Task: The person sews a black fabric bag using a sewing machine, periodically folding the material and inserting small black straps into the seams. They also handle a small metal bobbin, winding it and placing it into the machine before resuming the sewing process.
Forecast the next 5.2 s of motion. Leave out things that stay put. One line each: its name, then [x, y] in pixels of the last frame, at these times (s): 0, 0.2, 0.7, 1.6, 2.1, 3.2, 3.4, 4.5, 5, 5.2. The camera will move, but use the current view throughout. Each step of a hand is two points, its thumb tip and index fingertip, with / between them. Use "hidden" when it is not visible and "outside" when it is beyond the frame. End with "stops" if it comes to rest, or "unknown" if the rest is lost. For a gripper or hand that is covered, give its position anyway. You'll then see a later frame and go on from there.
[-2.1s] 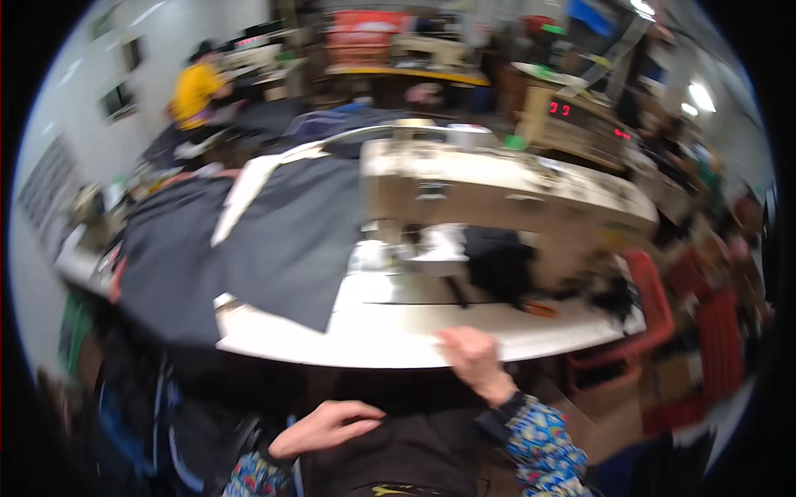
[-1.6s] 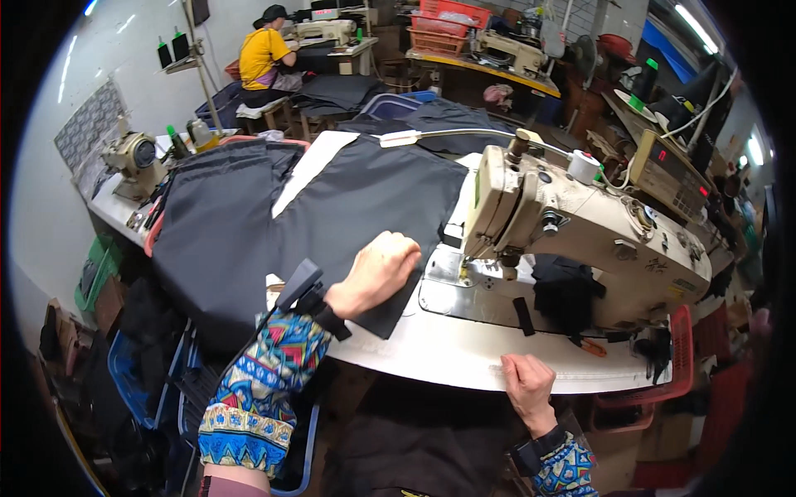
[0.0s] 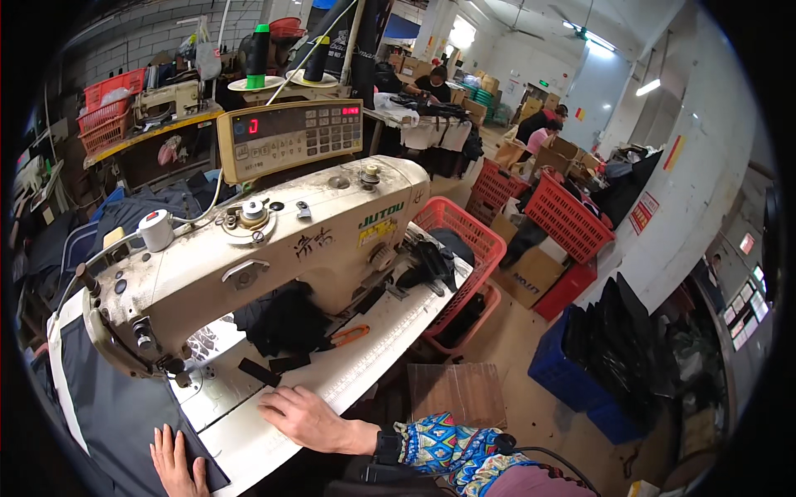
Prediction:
black fabric bag: [124, 416] [122, 420] [136, 443] [121, 422] [122, 421] [118, 388] [116, 388] [109, 396] [121, 404] [121, 404]
small black strap: [259, 372] [259, 372] [259, 372] [259, 372] [259, 372] [259, 372] [259, 372] hidden [262, 456] [255, 485]
left hand: [196, 459]/[178, 433] [208, 489]/[189, 465] outside/[217, 494] [207, 491]/[207, 489] [201, 460]/[193, 444] [200, 404]/[181, 377] [210, 441]/[207, 424] [192, 431]/[198, 412] [252, 492]/[265, 496] [249, 491]/[265, 493]
right hand: [279, 419]/[264, 405] [275, 426]/[260, 415] [270, 452]/[255, 440] [253, 474]/[223, 462] [259, 451]/[239, 445] [248, 420]/[223, 409] [257, 429]/[229, 421] [277, 431]/[250, 412] [281, 489]/[271, 485] outside

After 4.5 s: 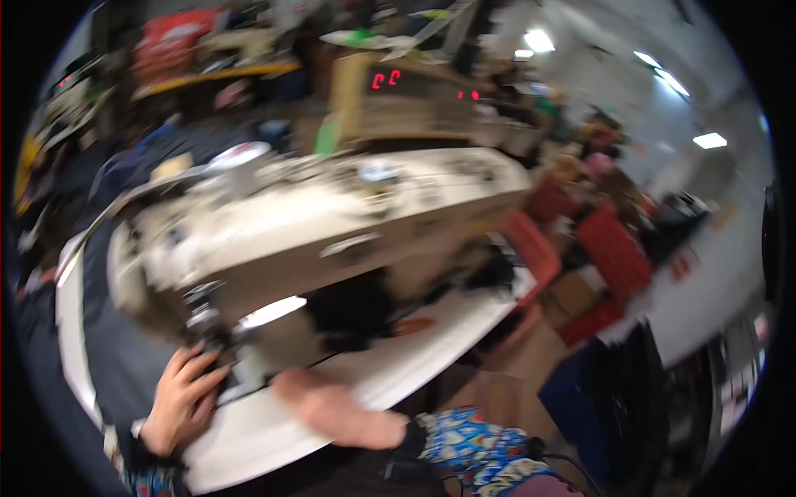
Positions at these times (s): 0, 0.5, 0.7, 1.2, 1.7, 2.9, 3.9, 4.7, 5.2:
black fabric bag: [122, 348] [136, 364] [136, 364] [136, 364] [136, 364] [136, 319] [154, 317] [151, 293] [155, 272]
small black strap: hidden [295, 440] [282, 473] [280, 491] [289, 467] hidden [226, 363] hidden hidden
left hand: [210, 393]/[223, 375] [265, 471]/[276, 475] [263, 470]/[279, 473] [260, 471]/[263, 475] [291, 464]/[293, 455] [233, 400]/[229, 380] [237, 392]/[240, 376] [218, 352]/[219, 340] [212, 335]/[213, 316]
right hand: [304, 408]/[280, 383] [300, 473]/[291, 468] outside outside/[291, 489] [311, 461]/[313, 453] [247, 352]/[246, 349] [314, 364]/[283, 349] [465, 301]/[455, 279] [438, 337]/[424, 317]

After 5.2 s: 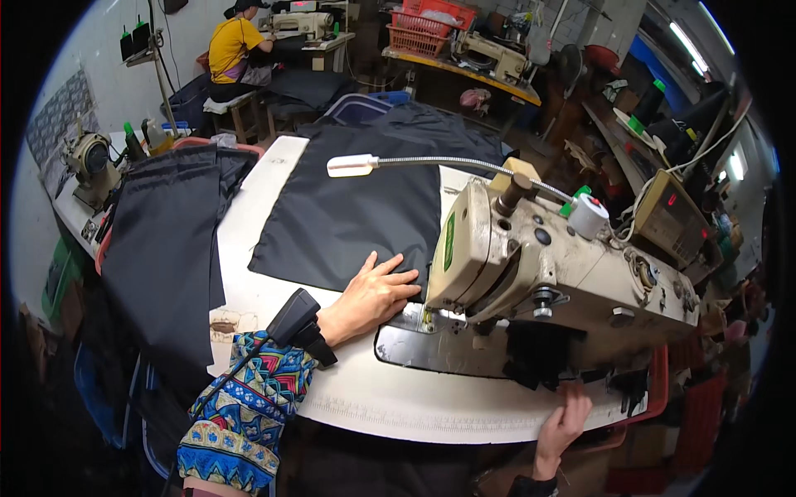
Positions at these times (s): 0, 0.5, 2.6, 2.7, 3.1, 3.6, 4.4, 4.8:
black fabric bag: [351, 211] [430, 144] stops
black fabric bag: [162, 255] [162, 255] [280, 294] [289, 288] [309, 358] [310, 362] [311, 372] [314, 372]
left hand: [401, 299]/[414, 286] [255, 252]/[248, 225] unknown
right hand: [564, 409]/[568, 387] [565, 411]/[567, 388] [340, 417]/[337, 399] [344, 418]/[342, 401] [379, 438]/[373, 420] [377, 432]/[360, 413] [384, 473]/[380, 460] [426, 401]/[411, 373]

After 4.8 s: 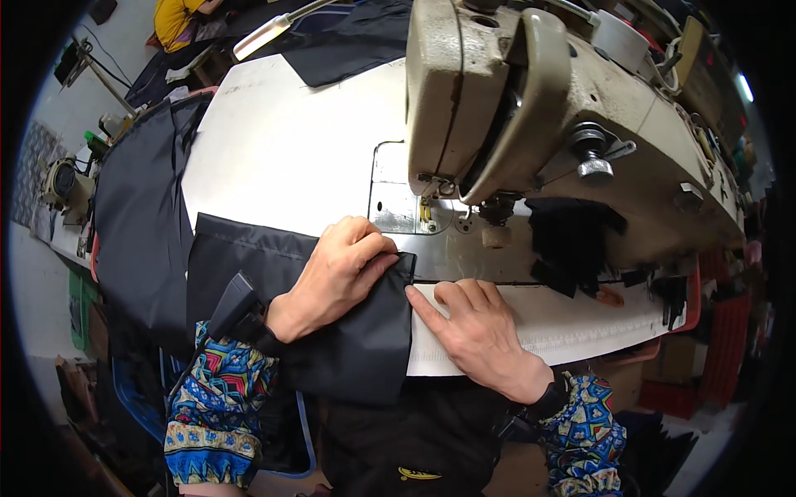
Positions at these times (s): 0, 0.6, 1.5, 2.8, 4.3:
black fabric bag: [305, 311] [301, 305] [325, 266] [313, 284] [300, 311]
left hand: [389, 262]/[390, 251] [391, 262]/[388, 251] [404, 204]/[403, 195] [385, 406]/[397, 373] [414, 346]/[423, 320]
right hand: [443, 324]/[420, 290] [439, 320]/[419, 288] [477, 272]/[432, 225] [399, 400]/[395, 386] [415, 457]/[403, 449]

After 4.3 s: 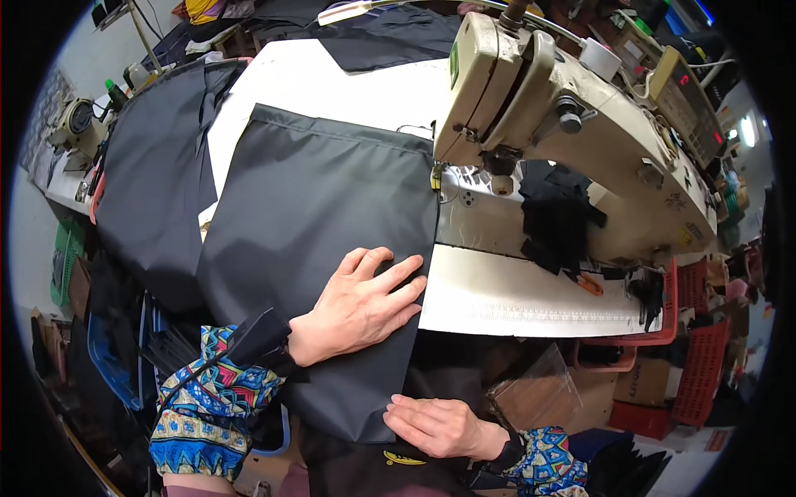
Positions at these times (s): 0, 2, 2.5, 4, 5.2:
black fabric bag: [323, 242] [359, 152] [359, 152] [359, 152] [356, 124]
small black strap: [541, 257] [439, 315] [421, 315] [444, 331] [426, 223]
left hand: [411, 308]/[423, 282] [361, 277]/[361, 269] [380, 331]/[389, 334] [422, 338]/[429, 330] [403, 231]/[419, 212]
right hand: [402, 424]/[392, 414] [419, 345]/[423, 322] [406, 343]/[407, 328] [444, 335]/[451, 333] [451, 250]/[432, 222]

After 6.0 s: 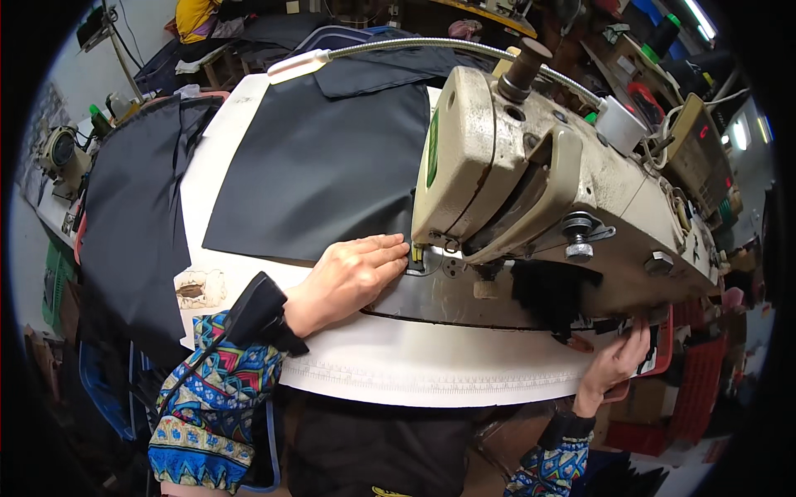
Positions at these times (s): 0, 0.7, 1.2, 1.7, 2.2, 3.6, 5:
black fabric bag: [317, 174] [309, 160] hidden hidden hidden hidden hidden
black fabric bag: [134, 224] [134, 224] [227, 150] [273, 297] [282, 319] [291, 345] [301, 304]
left hand: [389, 271]/[402, 258] [390, 243]/[402, 214] [171, 238]/[154, 208] [106, 390]/[88, 359] [354, 308]/[342, 289] [380, 288]/[377, 279] [395, 242]/[391, 230]
right hand: [627, 336]/[636, 315] [603, 353]/[607, 331] [369, 370]/[356, 346] [323, 360]/[322, 370] [364, 408]/[363, 397] [423, 390]/[412, 375] [447, 298]/[416, 269]

